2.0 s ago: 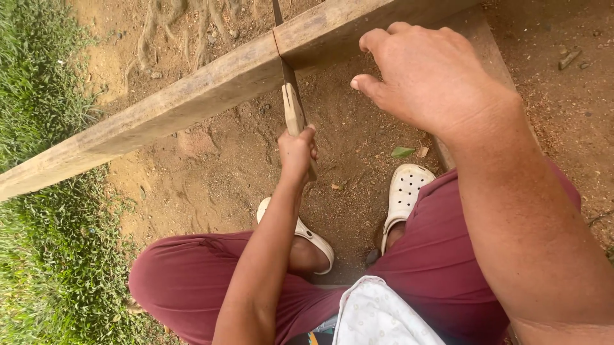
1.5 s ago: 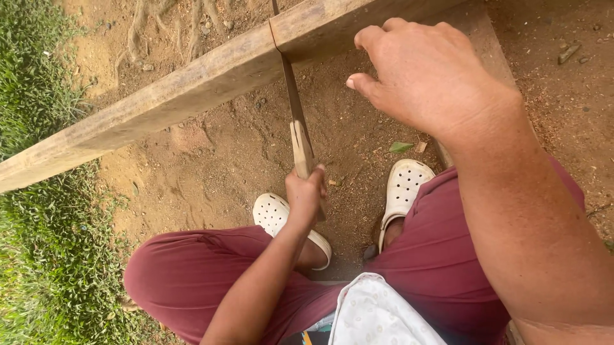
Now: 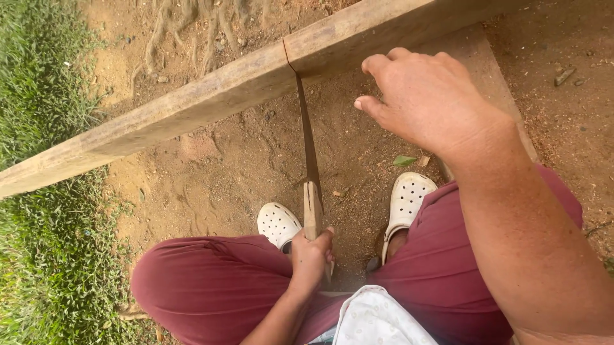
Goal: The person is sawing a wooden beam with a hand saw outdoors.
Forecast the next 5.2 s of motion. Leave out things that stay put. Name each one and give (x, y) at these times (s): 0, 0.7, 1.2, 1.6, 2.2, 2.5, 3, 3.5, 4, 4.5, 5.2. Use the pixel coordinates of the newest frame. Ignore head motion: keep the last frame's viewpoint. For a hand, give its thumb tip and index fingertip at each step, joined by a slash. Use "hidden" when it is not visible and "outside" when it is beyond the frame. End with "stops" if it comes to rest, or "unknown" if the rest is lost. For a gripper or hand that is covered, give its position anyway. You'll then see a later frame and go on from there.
wooden-handled hand saw: (312, 192) (305, 141) (292, 97) (311, 163) (316, 170) (315, 168) (300, 157) (275, 185) (298, 188) (312, 193) (375, 191)
left hand: (328, 222)/(324, 231) (330, 176)/(327, 179) (314, 134)/(314, 136) (331, 191)/(329, 196) (335, 194)/(333, 201) (336, 194)/(333, 202) (322, 198)/(326, 201) (276, 258)/(296, 243) (198, 215)/(211, 186) (196, 177)/(193, 164) (188, 193)/(184, 173)
right hand: (361, 102)/(372, 61) (360, 106)/(374, 64) (361, 105)/(374, 61) (362, 104)/(375, 60) (363, 108)/(374, 65) (359, 111)/(372, 70) (327, 173)/(347, 156) (301, 209)/(310, 214) (299, 226)/(313, 227) (322, 243)/(332, 238) (381, 245)/(393, 244)

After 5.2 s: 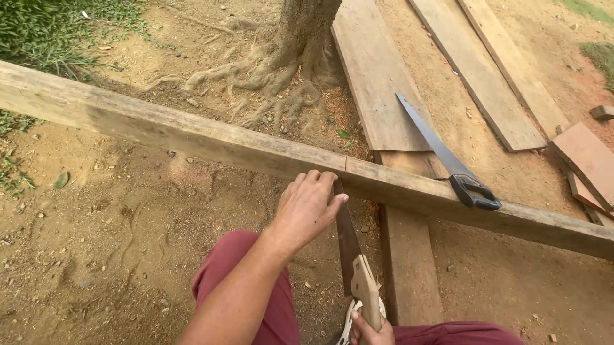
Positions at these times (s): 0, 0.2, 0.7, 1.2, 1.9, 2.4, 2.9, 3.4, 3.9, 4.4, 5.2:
wooden-handled hand saw: (358, 267) (352, 220) (358, 260) (355, 199) (351, 193) (356, 258) (353, 183) (352, 185) (343, 210) (336, 225) (340, 219)
left hand: (345, 198)/(331, 182) (341, 199)/(327, 183) (344, 203)/(328, 190) (341, 208)/(326, 194) (340, 195)/(324, 180) (340, 187)/(323, 175) (333, 186)/(315, 172) (337, 190)/(321, 176) (370, 251)/(339, 244) (344, 267)/(331, 269) (350, 260)/(343, 265)
right hand: (352, 312)/(355, 315) (347, 252)/(348, 255) (353, 310)/(357, 308) (346, 224)/(348, 224) (343, 222)/(345, 223) (351, 301)/(354, 305) (345, 208)/(347, 210) (344, 208)/(345, 211) (340, 269)/(340, 262) (427, 251)/(423, 233) (426, 257)/(420, 232)

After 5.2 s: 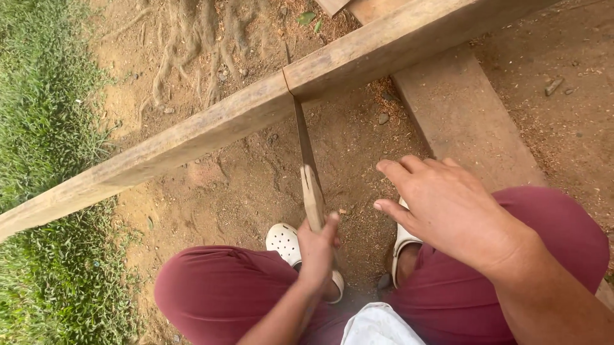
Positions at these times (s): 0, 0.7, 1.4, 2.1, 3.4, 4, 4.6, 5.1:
wooden-handled hand saw: (308, 176) (309, 172) (306, 175) (296, 152) (295, 163) (301, 192) (300, 184) (289, 138)
left hand: (336, 217)/(332, 223) (333, 210)/(330, 215) (327, 217)/(326, 219) (317, 196)/(316, 193) (319, 206)/(317, 208) (324, 238)/(320, 245) (321, 229)/(320, 234) (316, 172)/(314, 172)
right hand: (380, 206)/(382, 161) (378, 207)/(380, 165) (376, 213)/(376, 172) (372, 214)/(376, 174) (371, 215)/(373, 173) (371, 216)/(372, 176) (374, 216)/(379, 179) (373, 213)/(380, 174)

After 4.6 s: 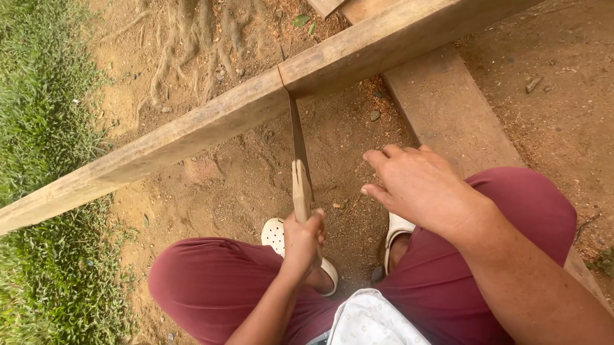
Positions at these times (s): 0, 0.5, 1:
wooden-handled hand saw: (299, 171) (290, 128) (288, 124)
left hand: (320, 212)/(319, 218) (315, 159)/(314, 160) (311, 156)/(311, 160)

